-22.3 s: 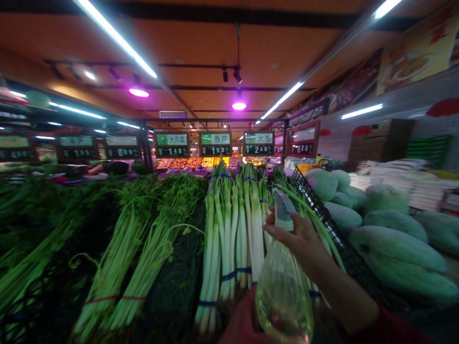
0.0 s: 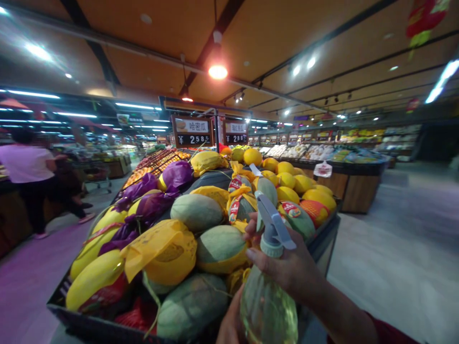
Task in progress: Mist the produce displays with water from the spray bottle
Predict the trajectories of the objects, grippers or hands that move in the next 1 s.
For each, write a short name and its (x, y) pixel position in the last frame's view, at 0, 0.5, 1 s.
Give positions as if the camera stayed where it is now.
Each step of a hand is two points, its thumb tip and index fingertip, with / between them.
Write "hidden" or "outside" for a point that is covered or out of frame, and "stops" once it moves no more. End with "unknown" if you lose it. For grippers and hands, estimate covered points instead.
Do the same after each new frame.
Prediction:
translucent green spray bottle: (269, 287) (305, 266) (344, 256)
right hand: (249, 251)/(249, 231) (284, 236)/(285, 225) (331, 213)/(333, 213)

